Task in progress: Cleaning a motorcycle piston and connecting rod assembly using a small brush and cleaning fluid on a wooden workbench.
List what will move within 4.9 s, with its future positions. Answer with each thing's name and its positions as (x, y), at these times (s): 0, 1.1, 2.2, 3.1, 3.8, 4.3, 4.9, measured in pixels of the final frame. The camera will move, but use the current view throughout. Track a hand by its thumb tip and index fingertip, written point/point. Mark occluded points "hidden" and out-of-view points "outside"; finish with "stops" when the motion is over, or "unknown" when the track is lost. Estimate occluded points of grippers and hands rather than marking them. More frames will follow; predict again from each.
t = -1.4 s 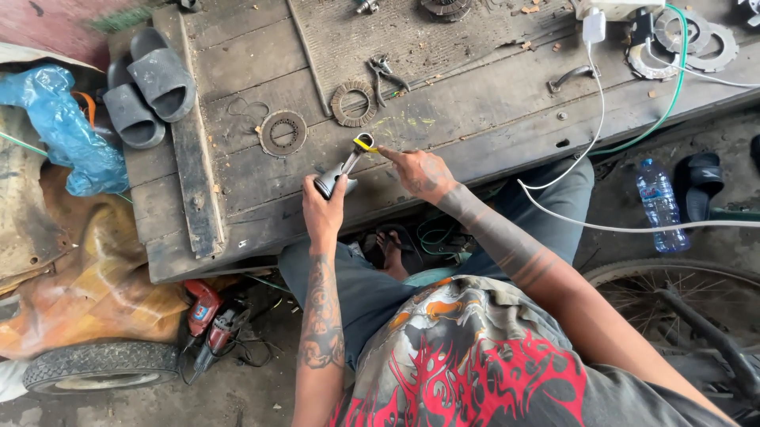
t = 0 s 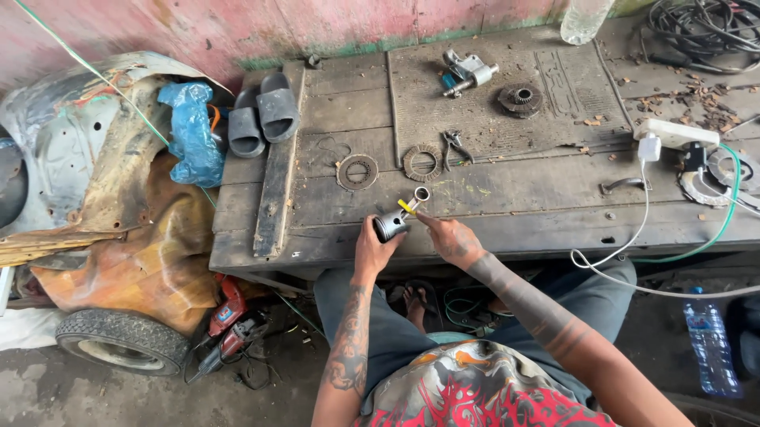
small yellow brush: (414, 213) (415, 218) (424, 217) (421, 226) (431, 200) (427, 203) (432, 235)
right hand: (435, 228)/(422, 212) (434, 228)/(423, 213) (433, 224)/(424, 211) (434, 234)/(425, 222) (443, 224)/(432, 208) (441, 235)/(430, 214) (453, 246)/(439, 230)

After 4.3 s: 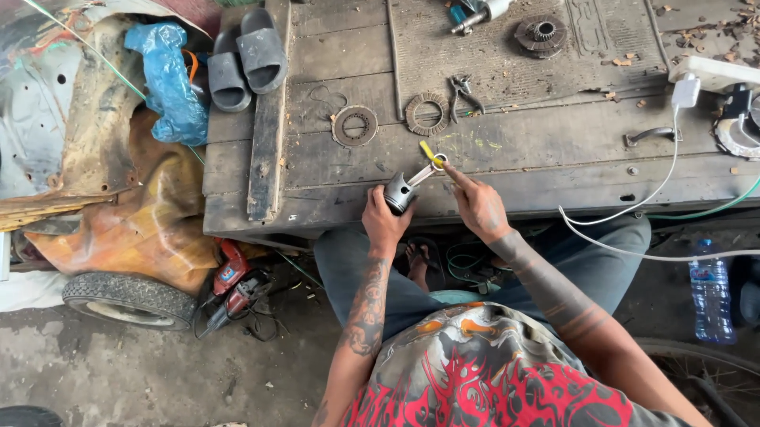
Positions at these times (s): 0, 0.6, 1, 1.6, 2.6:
metal piston with connecting rod: (403, 190) (406, 189) (391, 204) (416, 208) (404, 203)
small yellow brush: (436, 160) (440, 195) (479, 197) (457, 203) (467, 156)
left hand: (416, 204)/(384, 187) (418, 199)/(385, 187) (414, 209)/(378, 187) (429, 217)/(405, 189) (416, 213)/(394, 182)
right hand: (450, 195)/(438, 173) (463, 207)/(448, 189) (495, 216)/(485, 197) (472, 215)/(462, 203) (484, 169)/(480, 164)

